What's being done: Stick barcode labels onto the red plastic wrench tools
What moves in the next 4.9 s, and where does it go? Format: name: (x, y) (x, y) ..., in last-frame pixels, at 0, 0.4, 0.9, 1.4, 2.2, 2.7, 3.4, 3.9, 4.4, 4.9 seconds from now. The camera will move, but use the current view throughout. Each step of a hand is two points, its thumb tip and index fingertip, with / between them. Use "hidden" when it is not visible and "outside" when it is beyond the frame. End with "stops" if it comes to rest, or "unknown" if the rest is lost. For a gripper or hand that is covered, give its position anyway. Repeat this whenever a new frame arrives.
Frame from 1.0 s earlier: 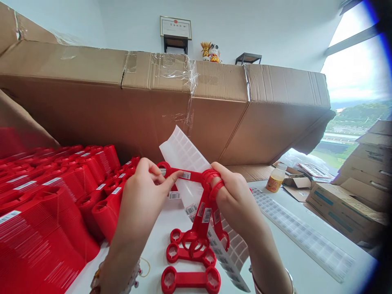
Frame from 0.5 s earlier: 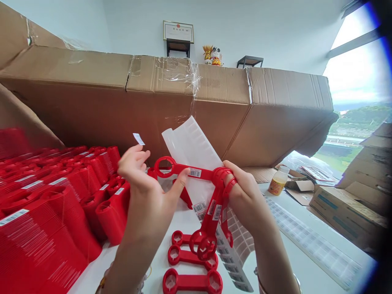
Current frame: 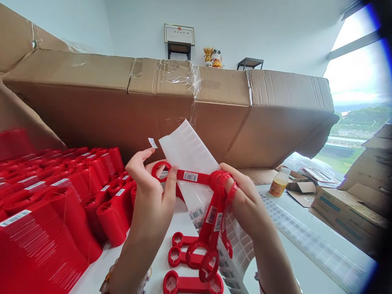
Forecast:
bunch of red plastic wrenches: (214, 204) (212, 199) (220, 199) (221, 200) (218, 210) (219, 211) (216, 212) (213, 202) (222, 200) (224, 199)
white barcode label sheet: (199, 189) (200, 188) (207, 187) (206, 187) (200, 177) (200, 176) (202, 181) (206, 175) (212, 176) (210, 176)
small barcode sticker: (153, 143) (150, 155) (164, 162) (151, 153) (192, 186) (191, 187) (190, 184) (191, 175) (199, 176) (210, 192)
small barcode sticker: hidden hidden hidden hidden hidden hidden hidden hidden (164, 175) (178, 174)
left hand: (178, 169)/(157, 155) (160, 159)/(139, 154) (165, 172)/(149, 160) (148, 154)/(138, 151) (189, 183)/(191, 191) (188, 181)/(190, 189) (187, 175)/(176, 166) (197, 171)/(169, 166) (177, 163)/(169, 168) (178, 186)/(169, 172)
right hand: (219, 177)/(222, 189) (216, 173)/(221, 184) (215, 169)/(211, 173) (220, 170)/(219, 178) (221, 180)/(222, 191) (221, 182)/(221, 193) (219, 183)/(222, 195) (220, 179)/(220, 188) (230, 171)/(232, 183) (223, 167)/(217, 174)

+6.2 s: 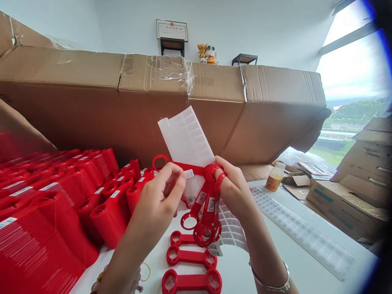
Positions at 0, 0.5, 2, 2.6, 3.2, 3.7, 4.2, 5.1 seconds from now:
bunch of red plastic wrenches: (208, 196) (208, 204) (208, 204) (204, 205) (219, 197) (239, 171) (222, 196) (229, 203)
white barcode label sheet: (199, 176) (195, 181) (195, 181) (194, 181) (210, 168) (187, 178) (180, 193) (171, 215)
small barcode sticker: (202, 198) (201, 206) (202, 206) (197, 207) (213, 198) hidden hidden hidden
small barcode sticker: (188, 174) (183, 172) (186, 174) (182, 173) (199, 166) (220, 164) hidden hidden
left hand: (189, 173)/(187, 187) (178, 170)/(180, 182) (182, 171)/(183, 183) (175, 165)/(151, 163) (187, 173)/(160, 166) (176, 180)/(173, 175) unknown
right hand: (214, 170)/(214, 178) (215, 174)/(210, 182) (214, 174)/(213, 184) (210, 175)/(207, 185) (225, 165)/(226, 176) (246, 167)/(232, 157) (228, 178)/(216, 172) (215, 177)/(216, 175)

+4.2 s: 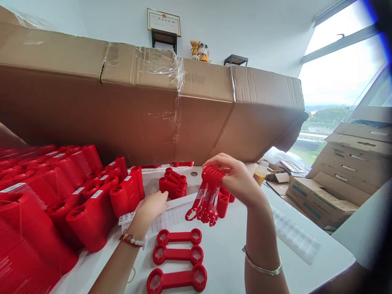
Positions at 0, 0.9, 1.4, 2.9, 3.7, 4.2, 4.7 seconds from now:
bunch of red plastic wrenches: (208, 194) (214, 201) (207, 194) (250, 264) (254, 283) (246, 272) (249, 261)
white barcode label sheet: (168, 192) (158, 215) stops
right hand: (214, 176)/(203, 171) (201, 176)/(202, 174) (206, 171)/(214, 170) (243, 264)/(249, 247) (262, 288)/outside (261, 287)/(253, 283) (270, 267)/(259, 263)

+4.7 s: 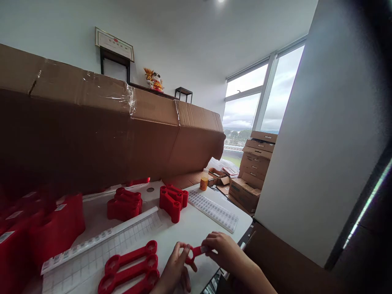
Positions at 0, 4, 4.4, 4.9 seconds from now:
bunch of red plastic wrenches: (196, 252) (163, 219) stops
white barcode label sheet: (104, 247) (127, 210) (143, 219) (179, 219)
stack of red plastic wrenches: (132, 256) (136, 189) (142, 182) (161, 189)
left hand: (190, 241)/(192, 254) (123, 188)/(108, 182) (136, 186)/(136, 178) (162, 198)/(159, 192)
right hand: (210, 250)/(204, 251) (140, 204)/(139, 193) (148, 192)/(148, 185) (164, 196)/(167, 192)

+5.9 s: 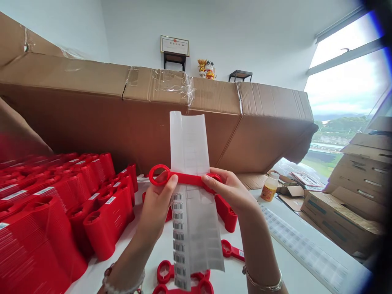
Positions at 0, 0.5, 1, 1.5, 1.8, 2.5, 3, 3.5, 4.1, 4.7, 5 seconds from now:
white barcode label sheet: (193, 200) (207, 177) (205, 206) (203, 210) (201, 211) (201, 212) (199, 207) (198, 210) (189, 201) (176, 209) (175, 203)
stack of red plastic wrenches: (187, 179) (199, 171) (193, 182) (191, 189) (190, 189) (189, 189) (189, 190) (185, 186) (178, 188) (168, 196) (169, 196)
small barcode sticker: hidden hidden (189, 187) (190, 188) (192, 190) (190, 188) (189, 189) (188, 184) (178, 187) (170, 195) (170, 197)
small barcode sticker: hidden hidden (187, 233) (185, 234) (186, 235) (185, 232) (185, 229) (134, 167) (143, 170) (132, 177) (138, 171)
left hand: (178, 171)/(181, 178) (191, 181)/(186, 187) (183, 184)/(184, 196) (184, 184)/(186, 195) (186, 185)/(188, 195) (185, 183)/(185, 194) (186, 184)/(175, 198) (171, 181)/(132, 180) (186, 183)/(133, 165) (170, 183)/(121, 165) (159, 186)/(123, 163)
right hand: (199, 175)/(194, 179) (209, 172)/(208, 176) (207, 177)/(204, 184) (201, 184)/(204, 193) (201, 185)/(202, 193) (199, 187)/(200, 193) (197, 189)/(199, 193) (199, 180)/(199, 190) (189, 190)/(191, 194) (192, 201)/(180, 194) (197, 197)/(182, 175)

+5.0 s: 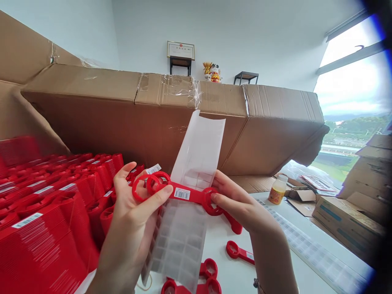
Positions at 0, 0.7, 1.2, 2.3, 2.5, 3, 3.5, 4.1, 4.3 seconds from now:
white barcode label sheet: (187, 200) (200, 169) (206, 173) (208, 181) (210, 181) (212, 182) (214, 185) (205, 184) (206, 184)
stack of red plastic wrenches: (181, 193) (182, 188) (197, 187) (199, 185) (204, 188) (206, 190) (199, 180) (199, 189) (198, 189)
small barcode sticker: (182, 194) (189, 191) (204, 188) (204, 184) (212, 190) (227, 212) hidden hidden hidden
small barcode sticker: (153, 169) (149, 167) (170, 165) (172, 169) (179, 174) (177, 179) (157, 164) (192, 189) (191, 190)
left hand: (173, 183)/(139, 162) (160, 188)/(134, 159) (172, 182)/(151, 151) (169, 177)/(160, 164) (181, 190)/(164, 165) (182, 190)/(169, 169) (159, 170)/(156, 166) (185, 184)/(186, 190) (186, 185)/(186, 190)
right hand: (207, 195)/(192, 174) (209, 179)/(204, 175) (224, 175)/(224, 178) (221, 174)/(219, 179) (226, 174)/(221, 177) (227, 179)/(222, 179) (227, 175)/(233, 186) (222, 183)/(226, 196) (222, 183)/(225, 197)

